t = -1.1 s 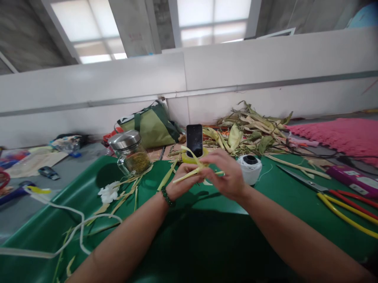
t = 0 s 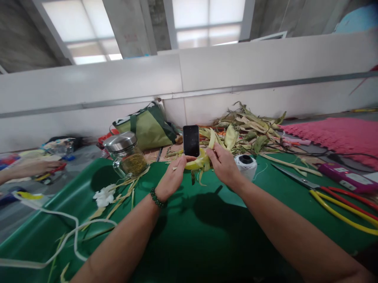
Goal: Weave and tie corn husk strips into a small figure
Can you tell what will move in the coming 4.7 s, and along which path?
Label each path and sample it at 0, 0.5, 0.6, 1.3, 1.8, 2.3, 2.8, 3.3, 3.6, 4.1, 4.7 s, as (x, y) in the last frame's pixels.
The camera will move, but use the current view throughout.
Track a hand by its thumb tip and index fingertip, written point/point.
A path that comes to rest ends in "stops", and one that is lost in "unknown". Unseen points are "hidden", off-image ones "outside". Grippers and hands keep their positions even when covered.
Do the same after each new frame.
woven corn husk strip figure: (203, 161) (200, 163) (201, 163) (202, 163) (198, 167) (202, 172) (201, 169) (196, 168) (199, 175) (199, 175) (190, 162)
left hand: (188, 153)/(197, 160) (197, 162)/(189, 174) (197, 164)/(191, 175) (194, 165)/(189, 177) (202, 175)/(194, 182) (201, 177)/(194, 182) (199, 183)/(190, 186) (207, 170)/(196, 180) (206, 175)/(198, 184) (210, 180)/(206, 185) (200, 166)/(197, 167)
right hand: (208, 149)/(214, 156) (192, 169)/(196, 168) (194, 167)/(195, 169) (200, 163)/(203, 162) (194, 169)/(197, 170) (192, 170)/(200, 170) (197, 164)/(205, 165) (196, 159)/(192, 157) (198, 160)/(194, 150) (200, 160)/(194, 149) (193, 174)/(198, 179)

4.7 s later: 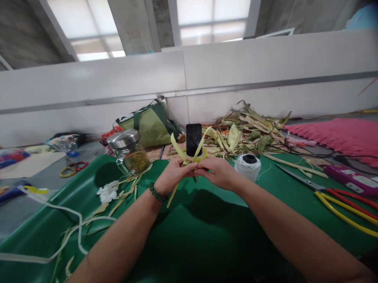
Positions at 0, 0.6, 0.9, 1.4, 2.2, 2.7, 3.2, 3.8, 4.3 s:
woven corn husk strip figure: (193, 160) (195, 162) (199, 161) (199, 163) stops
left hand: (204, 165)/(200, 166) (200, 165)/(194, 161) (205, 168)/(198, 160) (205, 168)/(201, 175) (201, 171)/(198, 174) (201, 174)/(192, 173) (201, 172)/(200, 172) (206, 169)/(202, 166) (210, 172)/(199, 179)
right hand: (196, 173)/(201, 177) (200, 169)/(206, 175) (200, 159)/(203, 165) (203, 158)/(207, 165) (200, 167)/(203, 166) (201, 161)/(204, 161) (198, 163)/(201, 166) (198, 162)/(203, 164) (201, 163)/(205, 156)

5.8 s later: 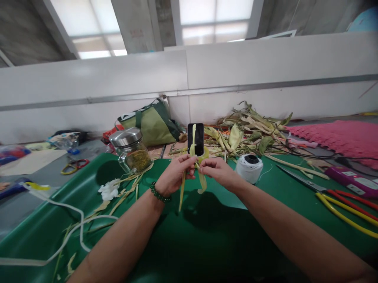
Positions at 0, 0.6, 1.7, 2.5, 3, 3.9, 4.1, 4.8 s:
woven corn husk strip figure: (196, 162) (198, 160) (204, 168) (201, 170) (203, 169) (204, 168) (204, 169) (200, 164)
left hand: (203, 156)/(198, 163) (204, 166)/(199, 160) (202, 181)/(198, 167) (205, 182)/(204, 173) (207, 172)/(202, 169) (200, 161)/(195, 147) (199, 160)/(193, 149) (208, 174)/(206, 175)
right hand: (200, 170)/(203, 174) (200, 168)/(200, 164) (203, 179)/(199, 175) (201, 179)/(202, 175) (202, 179)/(204, 180) (200, 176)/(205, 179) (201, 175)/(206, 179) (199, 160)/(205, 166)

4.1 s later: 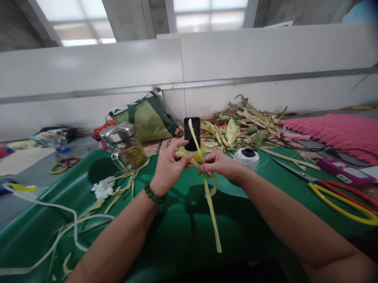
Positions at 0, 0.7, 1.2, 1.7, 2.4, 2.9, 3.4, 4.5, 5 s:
woven corn husk strip figure: (201, 164) (197, 159) (190, 151) (186, 152) (198, 163) (201, 163) (203, 161) (195, 155) (192, 155)
left hand: (196, 155)/(190, 143) (205, 169)/(203, 170) (197, 152)/(193, 152) (195, 149)/(194, 152) (210, 176)/(205, 171) (209, 164)/(204, 163) (210, 167)/(206, 169) (200, 154)/(196, 163) (201, 152)/(195, 159)
right hand: (199, 170)/(203, 174) (196, 155)/(202, 161) (195, 164)/(202, 173) (197, 171)/(200, 177) (198, 162)/(204, 168) (205, 162)/(206, 164) (206, 156)/(207, 162) (205, 145)/(213, 159) (199, 158)/(202, 165)

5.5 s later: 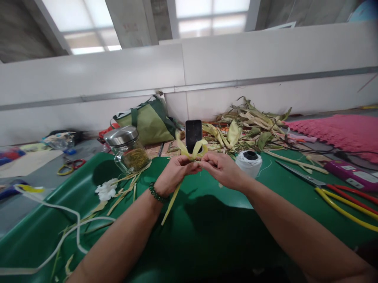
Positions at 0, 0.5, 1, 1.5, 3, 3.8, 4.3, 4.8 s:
woven corn husk strip figure: (193, 158) (192, 160) (192, 159) (192, 160) (199, 165) stops
left hand: (204, 163)/(202, 161) (197, 155)/(196, 158) (200, 159)/(193, 169) (194, 152)/(197, 159) (203, 170)/(207, 169) (203, 168)/(196, 149) (205, 167)/(202, 151) (204, 166)/(203, 156)
right hand: (201, 162)/(206, 170) (199, 166)/(203, 174) (199, 168)/(202, 173) (199, 166)/(204, 174) (203, 169)/(202, 172) (205, 170)/(200, 172) (203, 167)/(205, 168) (202, 166)/(204, 165)

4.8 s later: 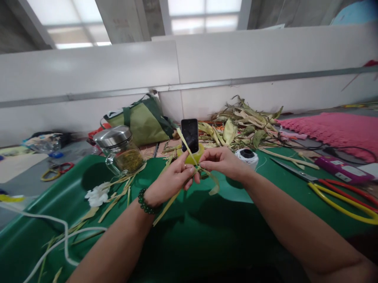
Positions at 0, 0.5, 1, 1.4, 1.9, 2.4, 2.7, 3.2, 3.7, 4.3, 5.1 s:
woven corn husk strip figure: (198, 167) (199, 167) (197, 166) (196, 166) (199, 172) (200, 177) (204, 178) (205, 178) (204, 180) (196, 169) (198, 165)
left hand: (202, 167)/(201, 156) (201, 172)/(199, 175) (195, 172)/(196, 176) (194, 170)/(195, 174) (193, 172)/(194, 176) (193, 178)/(194, 183) (194, 180)/(194, 186) (195, 182)/(193, 189) (193, 181)/(191, 188) (194, 174)/(194, 180) (192, 171)/(190, 177)
right hand: (199, 166)/(201, 165) (200, 168)/(203, 160) (202, 170)/(200, 169) (200, 167)/(200, 168) (203, 174)/(204, 174) (205, 180)/(202, 180) (208, 181)/(206, 182) (208, 182)/(205, 184) (207, 181)/(206, 182) (203, 172)/(198, 173) (201, 161)/(200, 161)

